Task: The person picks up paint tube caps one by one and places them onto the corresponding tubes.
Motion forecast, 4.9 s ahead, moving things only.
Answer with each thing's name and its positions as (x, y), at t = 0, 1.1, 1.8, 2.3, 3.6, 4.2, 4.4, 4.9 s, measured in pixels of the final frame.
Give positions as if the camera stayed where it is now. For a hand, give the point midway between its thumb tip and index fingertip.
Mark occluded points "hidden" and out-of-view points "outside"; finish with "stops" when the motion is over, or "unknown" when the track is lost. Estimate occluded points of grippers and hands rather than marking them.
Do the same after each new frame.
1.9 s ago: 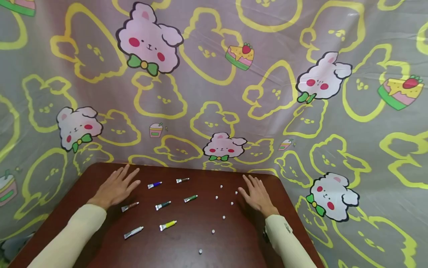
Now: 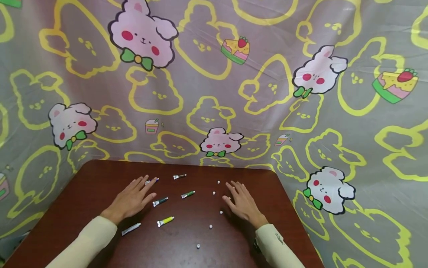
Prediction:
left hand: (154, 187) (160, 198) (162, 202) (164, 203) (166, 219) stops
right hand: (225, 191) (219, 199) (217, 204) (215, 209) (209, 223) stops

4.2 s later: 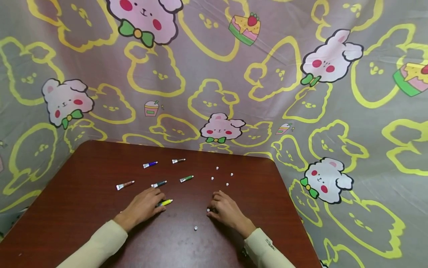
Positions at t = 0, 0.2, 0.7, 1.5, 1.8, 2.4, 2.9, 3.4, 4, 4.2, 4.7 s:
yellow paint tube: (165, 203) (165, 202) (166, 203) (168, 203) (171, 205) (176, 207) (180, 208) (181, 209) (183, 212) stops
small white tube cap: (208, 210) (208, 210) (208, 210) (208, 210) (207, 211) (204, 210) (203, 210) (200, 211) (196, 213) stops
left hand: (164, 205) (163, 205) (162, 205) (165, 205) (167, 207) (173, 208) (176, 209) (178, 211) (180, 212) stops
right hand: (208, 213) (208, 212) (208, 211) (210, 212) (208, 212) (205, 212) (204, 212) (199, 213) (195, 214) stops

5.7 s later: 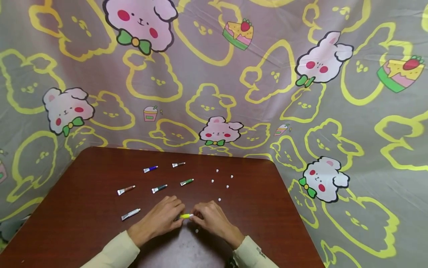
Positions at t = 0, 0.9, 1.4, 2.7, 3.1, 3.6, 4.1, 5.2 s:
yellow paint tube: (185, 216) (185, 214) (184, 214) (186, 213) (186, 213) (186, 213) (186, 213) (186, 205)
small white tube cap: (192, 215) (192, 213) (191, 214) (193, 213) (193, 213) (193, 213) (193, 212) (192, 205)
left hand: (182, 217) (182, 216) (182, 216) (184, 215) (184, 215) (183, 214) (184, 214) (184, 206)

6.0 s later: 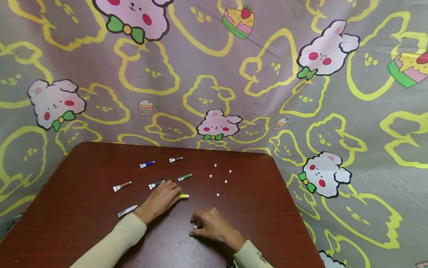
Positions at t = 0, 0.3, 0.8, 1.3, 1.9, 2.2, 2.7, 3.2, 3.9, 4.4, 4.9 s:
white paint tube: (128, 211) (128, 211) (128, 211) (128, 211) hidden hidden hidden (129, 207) (130, 208) (141, 203) (158, 200)
small white tube cap: (195, 227) (195, 227) (194, 226) hidden hidden hidden (196, 215) (197, 208) (202, 201) (198, 201) (197, 200)
left hand: (179, 196) (179, 195) (179, 195) (179, 194) (161, 199) (153, 203) (143, 205) (133, 207) (128, 210) (139, 205) (155, 201)
right hand: (190, 230) (190, 230) (191, 231) (193, 226) (193, 221) (194, 220) (193, 218) (194, 211) (198, 205) stops

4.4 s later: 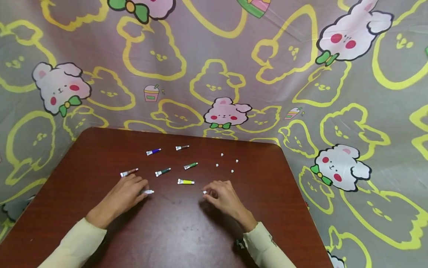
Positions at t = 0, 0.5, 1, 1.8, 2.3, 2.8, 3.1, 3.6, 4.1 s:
white paint tube: (147, 192) (164, 190) (180, 188) (186, 191) (187, 193) stops
small white tube cap: (205, 192) (203, 191) (203, 192) (200, 192) (198, 194) stops
left hand: (146, 194) (161, 190) (178, 189) (184, 192) (185, 193) (186, 194) (187, 195) stops
right hand: (203, 195) (201, 194) (202, 194) (199, 194) (196, 196) (195, 197) (194, 197) (194, 196) (195, 191)

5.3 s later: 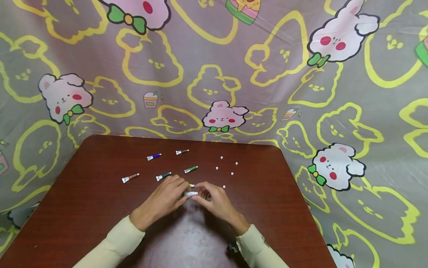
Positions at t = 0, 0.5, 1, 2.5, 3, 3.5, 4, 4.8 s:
small white tube cap: (196, 194) (197, 194) (196, 193) (199, 194) (199, 194) (196, 194) (191, 195) (187, 195)
left hand: (188, 195) (188, 196) (190, 195) (192, 195) (192, 195) (188, 195) (183, 196) (179, 197)
right hand: (194, 193) (196, 195) (196, 195) (199, 195) (199, 195) (202, 194) (206, 193) (212, 189)

